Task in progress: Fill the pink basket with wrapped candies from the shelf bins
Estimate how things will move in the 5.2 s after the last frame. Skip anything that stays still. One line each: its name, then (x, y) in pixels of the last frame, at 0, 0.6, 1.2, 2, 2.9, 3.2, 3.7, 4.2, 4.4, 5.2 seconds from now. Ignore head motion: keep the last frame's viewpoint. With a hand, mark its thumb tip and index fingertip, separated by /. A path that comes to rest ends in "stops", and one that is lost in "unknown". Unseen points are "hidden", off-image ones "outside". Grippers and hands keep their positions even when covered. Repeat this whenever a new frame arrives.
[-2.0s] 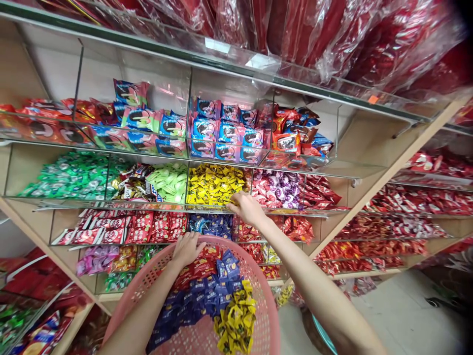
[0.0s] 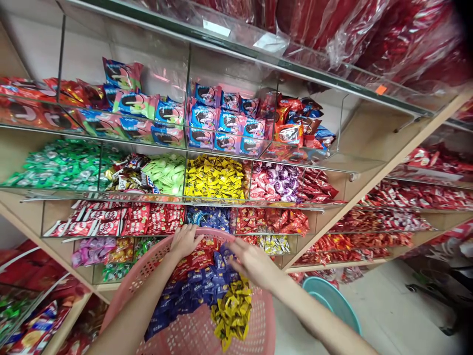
yellow wrapped candy: hidden hidden hidden hidden hidden hidden (212, 191) (219, 212) (239, 272) hidden
right hand: (232, 260)/(225, 249) (226, 195)/(225, 191) (238, 200)/(233, 198) unknown

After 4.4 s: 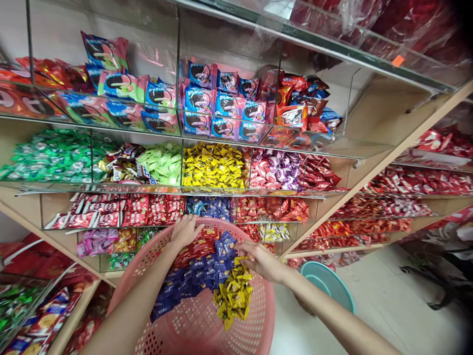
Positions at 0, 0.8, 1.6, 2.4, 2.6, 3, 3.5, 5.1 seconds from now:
pink plastic basket: (193, 297) (193, 291) (195, 288) (193, 293) (193, 295) (192, 296) (193, 297) (195, 291)
yellow wrapped candy: hidden hidden (220, 170) (230, 176) (241, 232) (239, 267) (230, 280) hidden
right hand: (243, 260)/(232, 250) (238, 243)/(233, 241) (216, 187)/(221, 182) (228, 186)/(227, 173) (243, 239)/(236, 228) (247, 275)/(234, 264) (242, 288)/(227, 280) (227, 179)/(226, 176)

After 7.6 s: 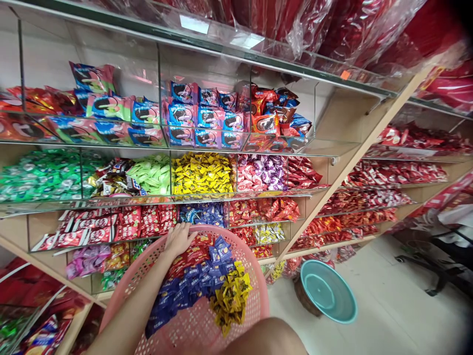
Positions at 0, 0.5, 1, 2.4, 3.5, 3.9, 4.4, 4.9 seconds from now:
yellow wrapped candy: hidden hidden hidden (223, 228) (237, 266) hidden hidden hidden

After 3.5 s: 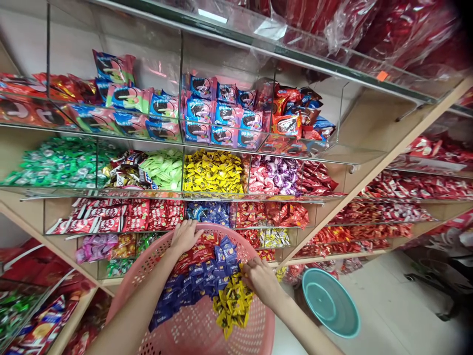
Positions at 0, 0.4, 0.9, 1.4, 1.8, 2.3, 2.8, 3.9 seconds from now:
yellow wrapped candy: hidden hidden hidden hidden (230, 181) (222, 225) (235, 276) hidden
right hand: (245, 276)/(246, 275) (233, 228)/(234, 230) (221, 188)/(224, 187) (228, 186)/(226, 185) (231, 184)/(227, 182) (231, 220)/(226, 220) (241, 269)/(236, 272) (251, 257)/(251, 263)

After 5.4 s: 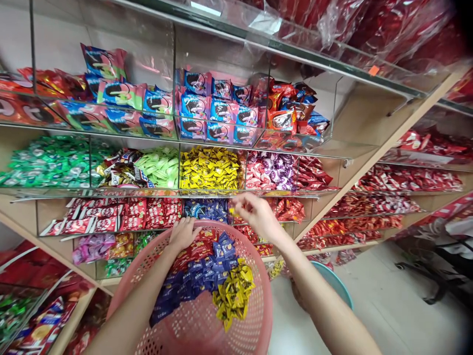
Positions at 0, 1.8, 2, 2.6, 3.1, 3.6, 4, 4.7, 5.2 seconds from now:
yellow wrapped candy: (232, 210) (242, 262) hidden hidden hidden hidden hidden hidden hidden
yellow wrapped candy: hidden hidden hidden hidden hidden (230, 237) (246, 268) (244, 264) hidden
right hand: (240, 206)/(233, 202) (255, 265)/(245, 273) (238, 209)/(234, 212) (230, 187)/(226, 180) (230, 182)/(227, 180) (243, 228)/(235, 233) (262, 273)/(252, 282) (258, 273)/(250, 271) (223, 214)/(219, 215)

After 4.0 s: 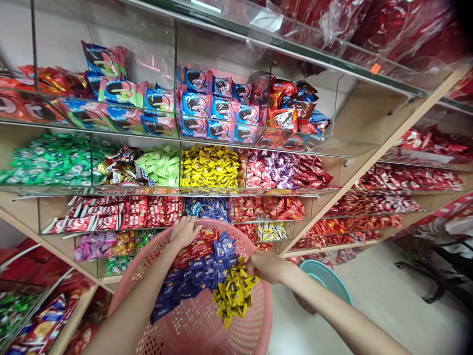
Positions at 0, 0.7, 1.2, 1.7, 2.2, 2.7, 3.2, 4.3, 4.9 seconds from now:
pink plastic basket: (191, 298) (193, 296) (196, 289) (196, 286) (196, 286) (196, 286) (195, 293) (194, 291) (196, 285)
yellow wrapped candy: hidden hidden hidden hidden hidden hidden (214, 173) (238, 283) hidden
right hand: (263, 271)/(252, 279) (258, 271)/(250, 269) (224, 213)/(219, 213) (215, 196)/(209, 194) (210, 186)/(211, 191) (191, 185)/(198, 186) (212, 173)/(214, 182) (243, 304)/(237, 309) (210, 189)/(208, 189)

